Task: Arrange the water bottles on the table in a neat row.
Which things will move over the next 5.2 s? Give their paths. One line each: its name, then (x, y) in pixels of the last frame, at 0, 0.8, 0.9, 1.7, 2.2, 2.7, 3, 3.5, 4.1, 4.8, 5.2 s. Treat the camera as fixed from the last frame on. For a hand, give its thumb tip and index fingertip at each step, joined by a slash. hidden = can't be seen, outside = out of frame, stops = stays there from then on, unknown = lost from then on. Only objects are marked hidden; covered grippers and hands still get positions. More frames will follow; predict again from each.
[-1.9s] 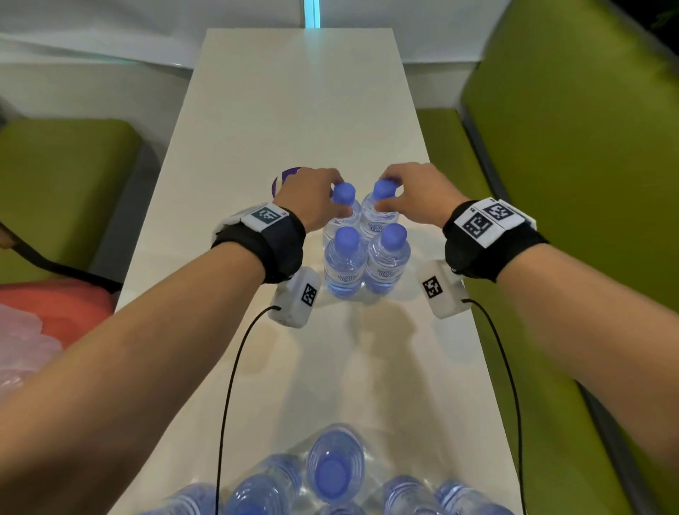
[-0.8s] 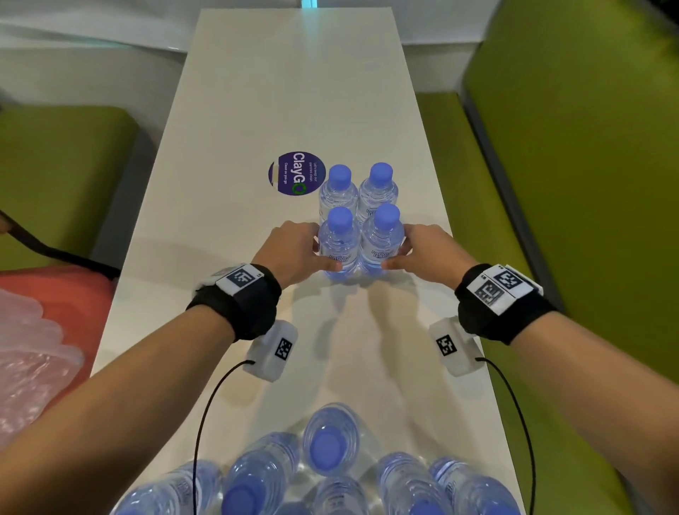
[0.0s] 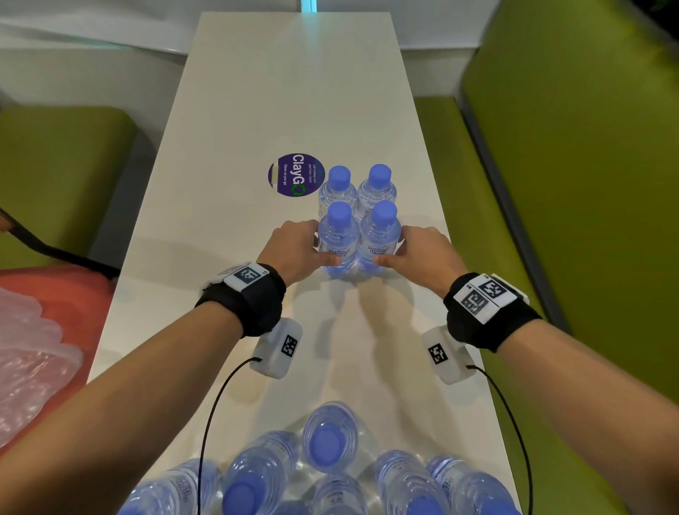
clear water bottle with blue cap: (330, 436) (330, 436) (330, 436) (323, 381) (308, 302) (308, 306) (305, 313) (305, 316) (300, 319) (242, 242) (251, 224)
clear water bottle with blue cap: (408, 485) (408, 485) (408, 485) (384, 387) (356, 300) (357, 299) (356, 303) (357, 309) (350, 310) (292, 236) (298, 219)
left hand: (341, 258)/(325, 243) (360, 317)/(347, 305) (369, 379)/(354, 353) (332, 379)/(337, 352) (315, 293)/(317, 273) (309, 286)/(308, 267) (299, 293)/(316, 273) (298, 297)/(319, 279) (306, 305)/(293, 287) (247, 223)/(236, 214) (257, 202)/(245, 193)
right hand: (374, 257)/(390, 248) (377, 314)/(386, 289) (365, 385)/(374, 345) (385, 403)/(390, 375) (341, 292)/(357, 270) (346, 288)/(366, 272) (340, 289)/(373, 280) (333, 280)/(381, 283) (336, 296)/(356, 279) (276, 213)/(298, 205) (280, 195)/(299, 181)

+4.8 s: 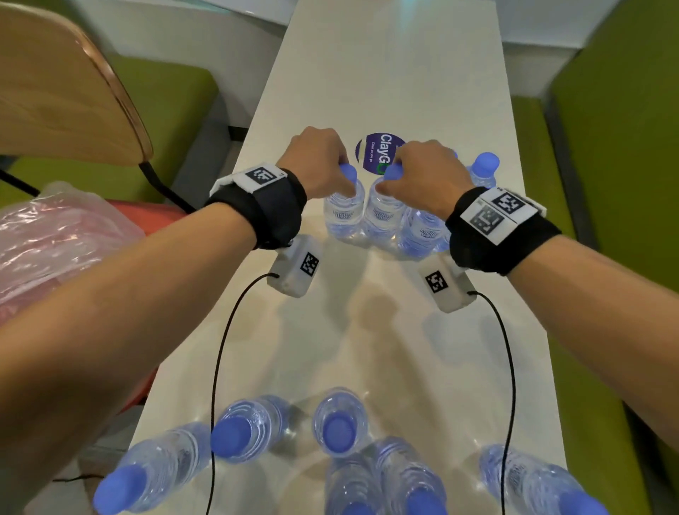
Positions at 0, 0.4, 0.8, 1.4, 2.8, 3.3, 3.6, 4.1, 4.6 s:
clear water bottle with blue cap: (344, 207) (352, 192) (353, 191) (353, 191) (354, 173) stops
clear water bottle with blue cap: (384, 210) (389, 195) (389, 195) (389, 193) (392, 175) stops
clear water bottle with blue cap: (339, 423) (339, 423) (339, 423) (339, 423) (346, 434) (357, 365) (365, 329) (361, 309) (355, 317)
clear water bottle with blue cap: (408, 480) (408, 480) (408, 480) (408, 480) (405, 478) (410, 385) (410, 338) (412, 324) (414, 325)
left hand: (354, 189)/(343, 180) (363, 171)/(351, 161) (363, 166)/(353, 158) (364, 165)/(351, 158) (344, 447)/(354, 413) (361, 358)/(373, 335) (374, 314)/(379, 289) (364, 294)/(364, 273) (364, 304)/(364, 280)
right hand: (382, 184)/(402, 180) (383, 168)/(402, 157) (385, 167)/(402, 154) (384, 167)/(402, 150) outside/(421, 486) (421, 398)/(427, 372) (422, 332)/(423, 311) (422, 316)/(427, 293) (426, 325)/(424, 294)

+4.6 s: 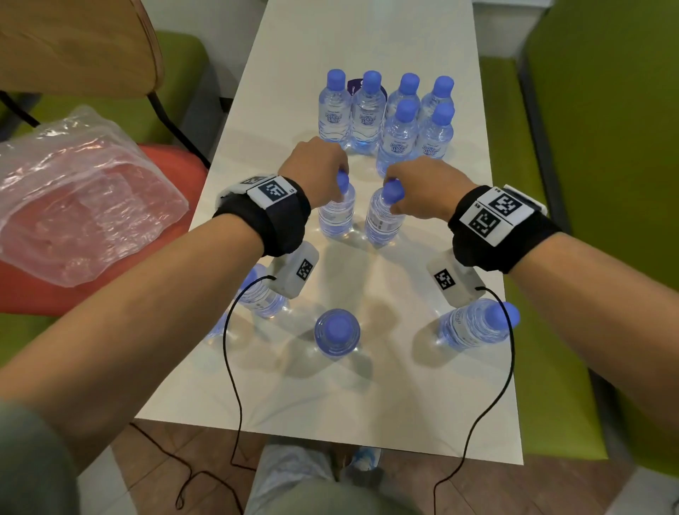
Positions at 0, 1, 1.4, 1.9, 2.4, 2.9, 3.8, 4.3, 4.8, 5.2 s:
clear water bottle with blue cap: (336, 208) (339, 210) (340, 209) (334, 162) (331, 144) (329, 143) (327, 139) stops
clear water bottle with blue cap: (384, 216) (381, 213) (378, 210) (364, 162) (363, 142) (361, 144) (364, 135) stops
clear water bottle with blue cap: (262, 293) (262, 293) (262, 293) (262, 293) (262, 293) (262, 293) (262, 293) (267, 272) (299, 229) (297, 228)
clear water bottle with blue cap: (336, 331) (336, 331) (336, 331) (336, 331) (336, 331) (336, 331) (336, 331) (331, 290) (340, 228) (342, 229)
left hand: (341, 189)/(342, 174) (346, 196)/(341, 175) (351, 193)/(337, 175) (339, 142)/(326, 127) (334, 118)/(323, 109) (335, 119)/(324, 105) (269, 270)/(257, 245) (266, 258)/(271, 243) (304, 212)/(306, 196) (305, 208)/(294, 193)
right hand: (391, 204)/(390, 184) (371, 199)/(397, 188) (376, 196)/(382, 177) (361, 144)/(372, 132) (361, 116)/(371, 106) (360, 120)/(369, 105) (303, 339)/(320, 297) (320, 274)/(335, 263) (329, 208)/(346, 195) (334, 208)/(350, 194)

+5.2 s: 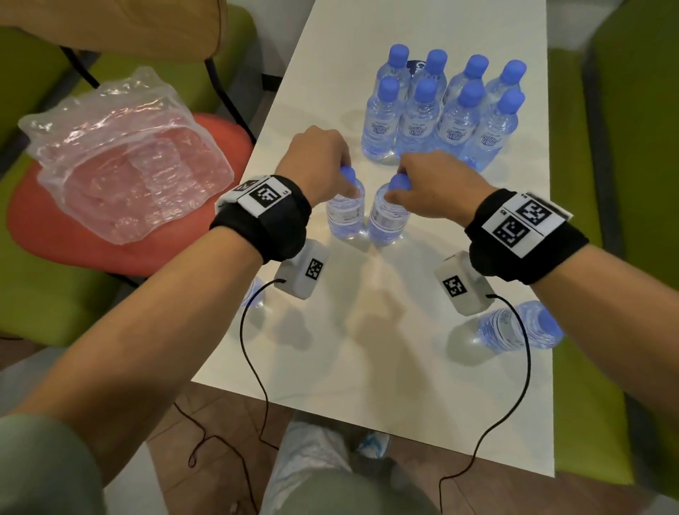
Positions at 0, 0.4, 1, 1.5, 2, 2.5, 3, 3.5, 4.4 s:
clear water bottle with blue cap: (345, 207) (345, 206) (350, 207) (332, 177) (305, 104) (324, 87) stops
clear water bottle with blue cap: (389, 213) (388, 212) (387, 207) (370, 177) (338, 106) (353, 89) stops
clear water bottle with blue cap: (255, 294) (255, 294) (255, 294) (255, 294) (255, 294) (255, 294) (255, 294) (255, 294) (235, 284)
left hand: (358, 187)/(347, 171) (354, 191)/(348, 170) (358, 194)/(346, 173) (340, 157)/(324, 144) (311, 86)/(300, 67) (332, 62)/(320, 51) (331, 62)/(318, 49) (335, 61)/(331, 48) (237, 294)/(228, 268)
right hand: (387, 190)/(403, 178) (391, 194)/(399, 176) (386, 190)/(406, 174) (360, 150)/(382, 148) (334, 78)/(348, 79) (352, 57)/(363, 54) (351, 58)/(363, 47) (369, 65)/(373, 53) (544, 325)/(558, 304)

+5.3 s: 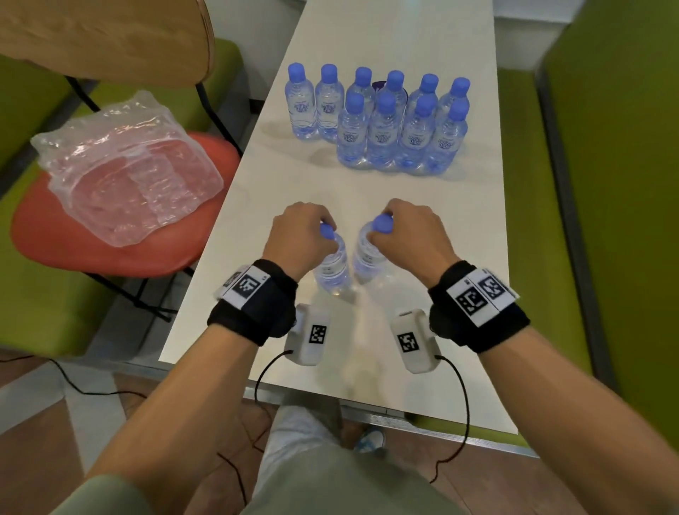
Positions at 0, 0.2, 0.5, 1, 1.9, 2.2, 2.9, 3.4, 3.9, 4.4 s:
clear water bottle with blue cap: (331, 261) (329, 244) (327, 241) (327, 240) (322, 239) (322, 239) (299, 182) (291, 122) stops
clear water bottle with blue cap: (370, 251) (361, 242) (362, 240) (362, 241) (360, 241) (358, 242) (332, 186) (319, 135) (322, 128) (322, 123)
left hand: (330, 241)/(333, 230) (329, 230)/(333, 218) (336, 233)/(326, 214) (338, 233)/(326, 214) (330, 229)/(319, 214) (328, 228)/(320, 214) (307, 161)/(298, 153) (297, 99)/(287, 92) (301, 99)/(291, 91) (300, 140)/(277, 124)
right hand: (378, 231)/(387, 223) (364, 224)/(373, 217) (365, 226)/(369, 210) (366, 232)/(370, 213) (363, 230)/(366, 213) (360, 232)/(366, 218) (323, 165)/(333, 155) (312, 104)/(323, 100) (318, 97)/(326, 92) (385, 172)/(390, 177)

